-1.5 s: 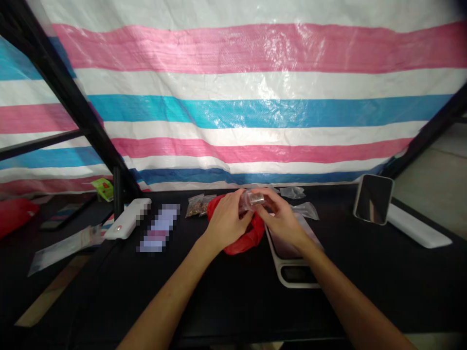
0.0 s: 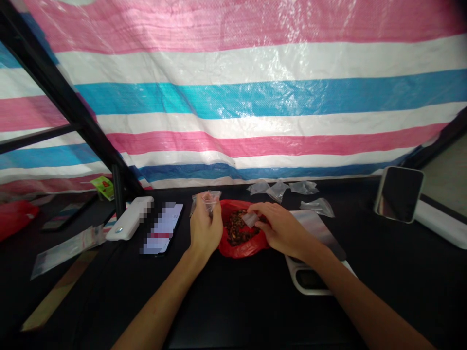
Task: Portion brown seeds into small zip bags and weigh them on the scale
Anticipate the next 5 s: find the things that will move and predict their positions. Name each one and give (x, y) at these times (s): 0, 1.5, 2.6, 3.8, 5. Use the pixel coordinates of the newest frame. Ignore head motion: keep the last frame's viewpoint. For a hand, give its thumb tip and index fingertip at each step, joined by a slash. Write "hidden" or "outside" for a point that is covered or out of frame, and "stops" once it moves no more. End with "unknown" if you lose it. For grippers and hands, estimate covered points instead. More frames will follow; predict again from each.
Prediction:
small clear zip bag: (210, 203) (211, 205) (213, 205) (228, 214) (221, 212)
small clear scoop cup: (250, 219) (255, 224) (244, 219) (255, 205) (247, 208)
left hand: (216, 199)/(213, 197) (227, 212)/(225, 206) (223, 207)/(217, 199) (236, 213)/(235, 204) (228, 208)/(227, 207)
right hand: (260, 222)/(248, 216) (261, 230)/(254, 224) (250, 225)/(244, 217) (260, 210)/(254, 202) (253, 213)/(248, 203)

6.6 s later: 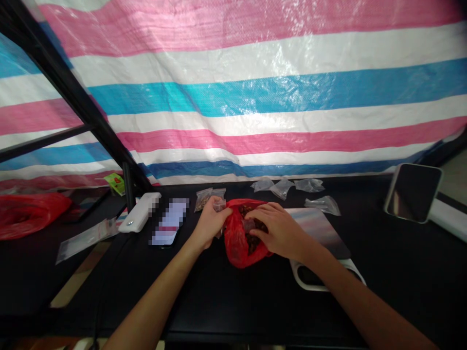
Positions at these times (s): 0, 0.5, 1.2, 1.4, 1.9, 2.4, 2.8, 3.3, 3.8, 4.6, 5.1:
small clear zip bag: (219, 207) (227, 209) (221, 204) (223, 208) (223, 207) (231, 212) (225, 208) (215, 202) (221, 226) (219, 225) (205, 198)
small clear scoop cup: (250, 225) (249, 208) (248, 219) (247, 226) (250, 207) (255, 203) (258, 215) (259, 206) (249, 219) stops
red plastic bag of brown seeds: (247, 233) (250, 234) (250, 234) (249, 236) (253, 234) (253, 234) (249, 233) (246, 218) (244, 222) (243, 224) (239, 217)
left hand: (232, 209)/(225, 205) (232, 208)/(233, 205) (228, 202)/(227, 200) (232, 206)/(229, 208) (229, 204)/(228, 197) (240, 210)/(235, 212) (232, 216)/(229, 210) (221, 202)/(217, 199) (227, 199)/(232, 205) (233, 205)/(237, 208) (217, 203)/(208, 190)
right hand: (252, 231)/(245, 222) (257, 212)/(249, 202) (254, 223)/(245, 215) (252, 231)/(244, 224) (259, 212)/(253, 203) (264, 208)/(254, 200) (263, 221)/(255, 213) (264, 212)/(256, 199) (252, 225)/(248, 217) (256, 221)/(248, 212) (255, 222)/(246, 216)

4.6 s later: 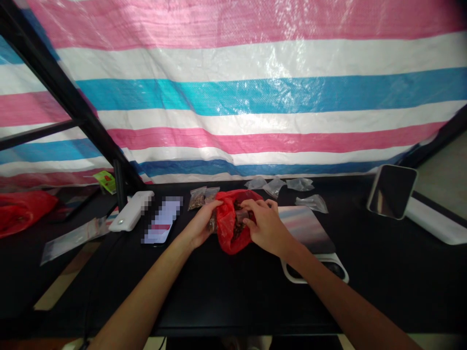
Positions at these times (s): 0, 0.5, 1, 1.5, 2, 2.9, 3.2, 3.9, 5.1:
small clear zip bag: (212, 223) (200, 196) (215, 201) (230, 214) (227, 210) (257, 206) (296, 218) hidden (285, 201)
small clear scoop cup: (242, 215) (246, 214) (238, 201) (231, 211) (252, 199) (246, 231) stops
red plastic bag of brown seeds: (236, 221) (232, 214) (231, 221) (231, 221) (231, 221) (231, 221) (242, 225) (237, 222) (243, 230)
left hand: (227, 203)/(230, 206) (211, 201)/(203, 188) (223, 201)/(216, 189) (246, 216)/(238, 206) (241, 206)/(232, 201) (222, 197)/(220, 192) (234, 213)/(228, 202) (215, 221)/(234, 210) (241, 217)/(245, 201)
right hand: (248, 219)/(241, 210) (248, 220)/(240, 214) (243, 209)/(238, 196) (248, 217)/(228, 209) (254, 204)/(246, 192) (263, 215)/(253, 189) (301, 224)/(279, 206) (265, 216)/(259, 222) (279, 206)/(270, 191)

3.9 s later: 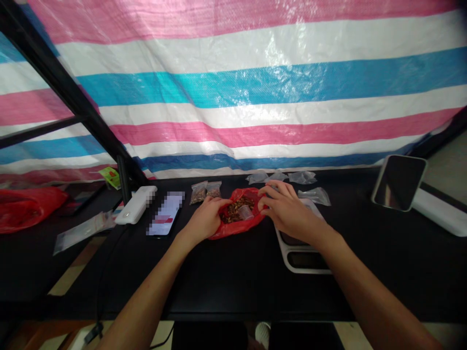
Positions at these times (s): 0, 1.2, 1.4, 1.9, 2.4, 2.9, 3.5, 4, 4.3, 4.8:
small clear zip bag: hidden (284, 191) (264, 201) (262, 201) (293, 210) (294, 215) (294, 215) hidden hidden hidden
red plastic bag of brown seeds: (237, 214) (243, 221) (240, 220) (240, 220) (240, 220) (240, 220) (234, 216) (233, 216) (231, 216) (226, 221)
left hand: (216, 214)/(234, 203) (241, 209)/(245, 193) (235, 201)/(240, 191) (234, 201)/(239, 193) (233, 201)/(238, 193) (227, 196)/(234, 192) (213, 210)/(227, 200) (213, 208)/(226, 205) (217, 206)/(228, 205) (219, 204)/(232, 202)
right hand: (265, 208)/(259, 213) (278, 197)/(270, 182) (260, 204)/(254, 192) (257, 202)/(254, 195) (296, 226)/(283, 196) (288, 194)/(285, 186) (276, 191)/(273, 193) (269, 208)/(262, 208) (261, 207)/(251, 205) (244, 196)/(237, 198)

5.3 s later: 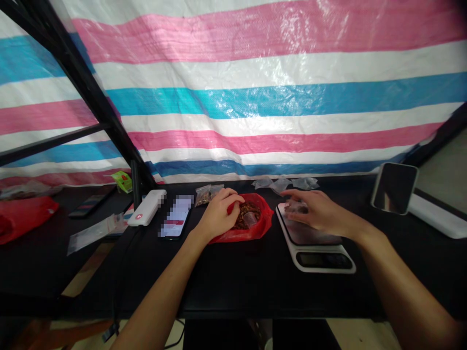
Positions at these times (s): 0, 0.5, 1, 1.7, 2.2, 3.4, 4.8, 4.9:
small clear zip bag: (296, 208) (229, 191) (240, 204) (237, 198) (240, 201) (239, 202) (287, 197) (306, 209)
small clear scoop cup: (250, 220) (250, 220) (258, 213) (256, 190) (250, 193) (246, 195) (259, 212) (259, 212)
left hand: (238, 203)/(246, 203) (237, 192)/(238, 188) (247, 204)/(248, 209) (241, 204)/(242, 193) (249, 207)/(248, 194) (244, 209)/(245, 192) (218, 181)/(222, 175) (216, 182)/(222, 179)
right hand: (289, 213)/(280, 193) (245, 204)/(250, 191) (257, 217)/(259, 208) (257, 198)/(259, 188) (256, 197)/(246, 191) (254, 199)/(247, 197) (290, 208)/(290, 197) (304, 216)/(303, 207)

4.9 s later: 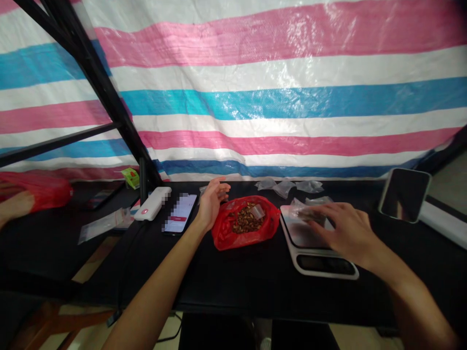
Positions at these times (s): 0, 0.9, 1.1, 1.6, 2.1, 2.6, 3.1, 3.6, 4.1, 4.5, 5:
small clear zip bag: (306, 212) (311, 225) (311, 225) (307, 222) (273, 214) (258, 215) (281, 212) (309, 223) (309, 223) (309, 223) (306, 217)
left hand: (218, 182)/(224, 179) (252, 214)/(255, 210) (240, 201)/(242, 199) (225, 196)/(231, 197) stops
right hand: (305, 219)/(304, 210) (350, 211)/(342, 208) (348, 213)/(340, 211) (300, 225)/(300, 205) (269, 218)/(262, 205) (260, 220)/(248, 201) (277, 215)/(272, 200) (335, 202)/(330, 193) (344, 202)/(332, 203) (337, 206)/(328, 205) (301, 221)/(301, 199)

